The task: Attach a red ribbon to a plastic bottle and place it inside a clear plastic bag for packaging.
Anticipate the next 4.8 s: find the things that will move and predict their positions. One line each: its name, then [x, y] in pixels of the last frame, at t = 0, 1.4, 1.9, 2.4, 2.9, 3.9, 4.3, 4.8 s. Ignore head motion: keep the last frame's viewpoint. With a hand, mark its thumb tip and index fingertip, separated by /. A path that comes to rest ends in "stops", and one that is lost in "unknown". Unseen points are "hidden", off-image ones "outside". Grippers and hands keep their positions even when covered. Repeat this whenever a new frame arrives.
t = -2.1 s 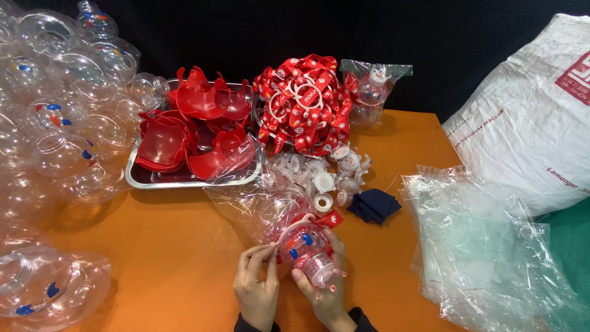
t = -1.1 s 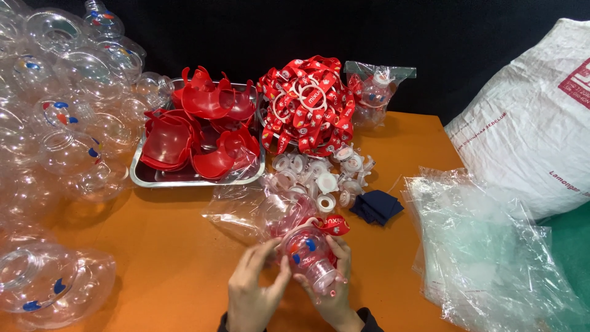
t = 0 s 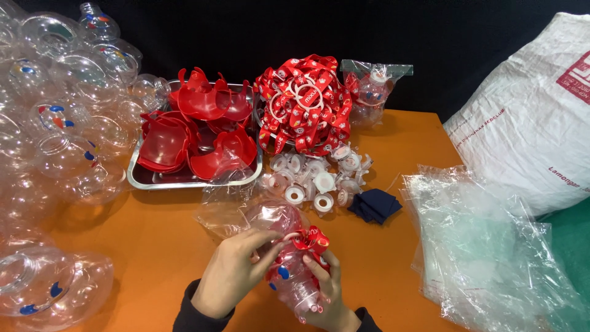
clear plastic bottle with red ribbon: [289, 260] [267, 249] [269, 237] [265, 241] [265, 243] [284, 211] [301, 236] [292, 219]
clear plastic bag: [256, 219] [226, 231] [251, 228] [253, 236] [259, 241] [282, 219] [301, 242] [293, 219]
left hand: [282, 247]/[282, 238] [251, 252]/[251, 232] [294, 262]/[295, 243] [275, 253]/[277, 234] [297, 268]/[298, 252] [310, 291]/[304, 280] [284, 273]/[290, 183] [304, 248]/[274, 180]
right hand: [280, 294]/[307, 259] [299, 284]/[300, 249] [298, 270]/[301, 244] [300, 274]/[300, 243] [299, 276]/[300, 243] [313, 223]/[318, 199] [319, 229]/[298, 207] [297, 196]/[293, 190]

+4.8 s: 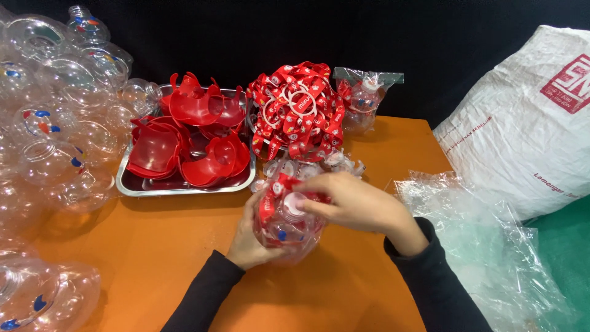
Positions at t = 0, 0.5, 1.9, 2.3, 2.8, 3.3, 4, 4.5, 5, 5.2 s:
clear plastic bottle with red ribbon: [289, 226] [287, 229] [296, 240] stops
clear plastic bag: [290, 226] [287, 228] [296, 238] [296, 231] [296, 235] [297, 228] [296, 235] [294, 229] [297, 234] [296, 235]
left hand: [302, 254]/[271, 187] [298, 256]/[264, 186] [295, 265]/[277, 187] [289, 267]/[268, 184] [298, 264]/[278, 200] [294, 262]/[274, 195] [298, 266]/[276, 194] [295, 261]/[267, 193] [296, 263]/[278, 191] [295, 264]/[283, 203]
right hand: [296, 204]/[291, 197] [263, 186]/[284, 203] [253, 172]/[256, 220] [281, 174]/[301, 211] [278, 192]/[268, 193] [305, 152]/[289, 184] [272, 174]/[266, 223] [287, 174]/[305, 208] [281, 182]/[294, 220] [276, 185]/[269, 198]

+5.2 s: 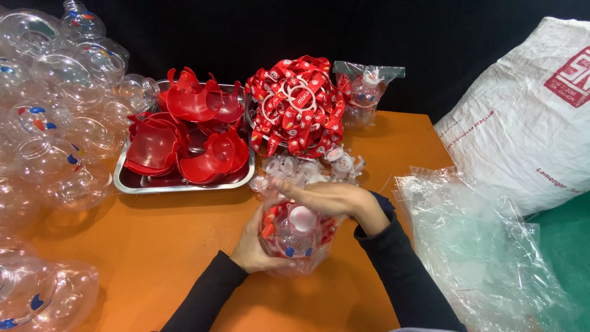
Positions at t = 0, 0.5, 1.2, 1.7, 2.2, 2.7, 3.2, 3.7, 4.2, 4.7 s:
clear plastic bottle with red ribbon: [295, 237] [289, 229] [288, 232] [292, 229] [292, 236] [294, 237] [291, 225] [289, 220] [291, 224] [297, 229]
clear plastic bag: [297, 232] [291, 222] [291, 228] [294, 222] [294, 231] [295, 232] [294, 213] [291, 209] [293, 212] [296, 216]
left hand: [296, 262]/[284, 200] [293, 254]/[275, 195] [292, 257]/[267, 196] [292, 255]/[266, 193] [291, 256]/[271, 199] [293, 258]/[273, 194] [292, 248]/[275, 191] [288, 239]/[267, 184] [289, 243]/[277, 193] [284, 254]/[261, 181]
right hand: [277, 183]/[269, 195] [280, 168]/[295, 189] [263, 189]/[284, 202] [260, 174]/[271, 196] [257, 187]/[248, 214] [255, 189]/[257, 200] [293, 162]/[293, 163] [328, 187]/[319, 168] [361, 169]/[333, 167] [342, 189]/[330, 187]

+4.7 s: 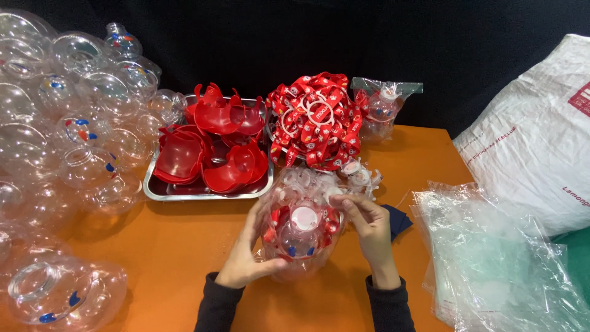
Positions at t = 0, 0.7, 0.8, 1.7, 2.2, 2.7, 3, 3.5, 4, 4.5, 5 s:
left hand: [286, 265]/[267, 192] [262, 192]/[261, 189] [268, 210]/[263, 186] [244, 200]/[250, 196] [259, 204]/[260, 195] [250, 204]/[261, 204] [243, 204]/[250, 206] [248, 201]/[252, 203] [248, 197]/[252, 199] [259, 206]/[259, 195] [257, 207]/[258, 189]
right hand: [346, 202]/[334, 200] [348, 194]/[335, 192] [348, 194]/[335, 190] [360, 194]/[353, 184] [359, 202]/[356, 187] [364, 203]/[360, 203] [363, 197]/[363, 208] [366, 194]/[371, 204] [367, 194]/[372, 203] [366, 193]/[372, 200] [362, 196]/[370, 205]

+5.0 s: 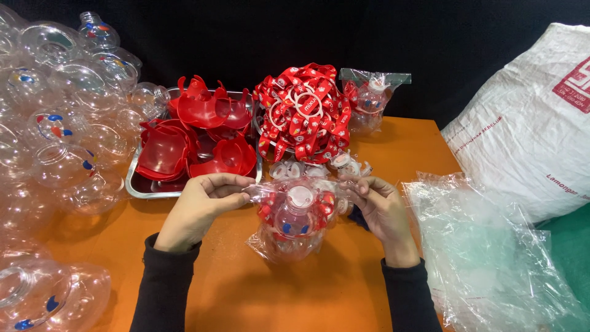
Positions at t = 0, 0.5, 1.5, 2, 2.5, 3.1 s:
clear plastic bag: [294, 219] [289, 217] [287, 216] [286, 219] [283, 220] [282, 222]
left hand: [252, 198]/[253, 180] [249, 196]/[250, 171] [243, 187]/[245, 186] [258, 185]/[266, 178] [249, 186]/[253, 177] [269, 193]/[273, 189]
right hand: [358, 186]/[365, 194] [340, 195]/[346, 170] [341, 182]/[339, 180] [339, 183]/[337, 171] [320, 187]/[318, 184] [300, 192]/[302, 185]

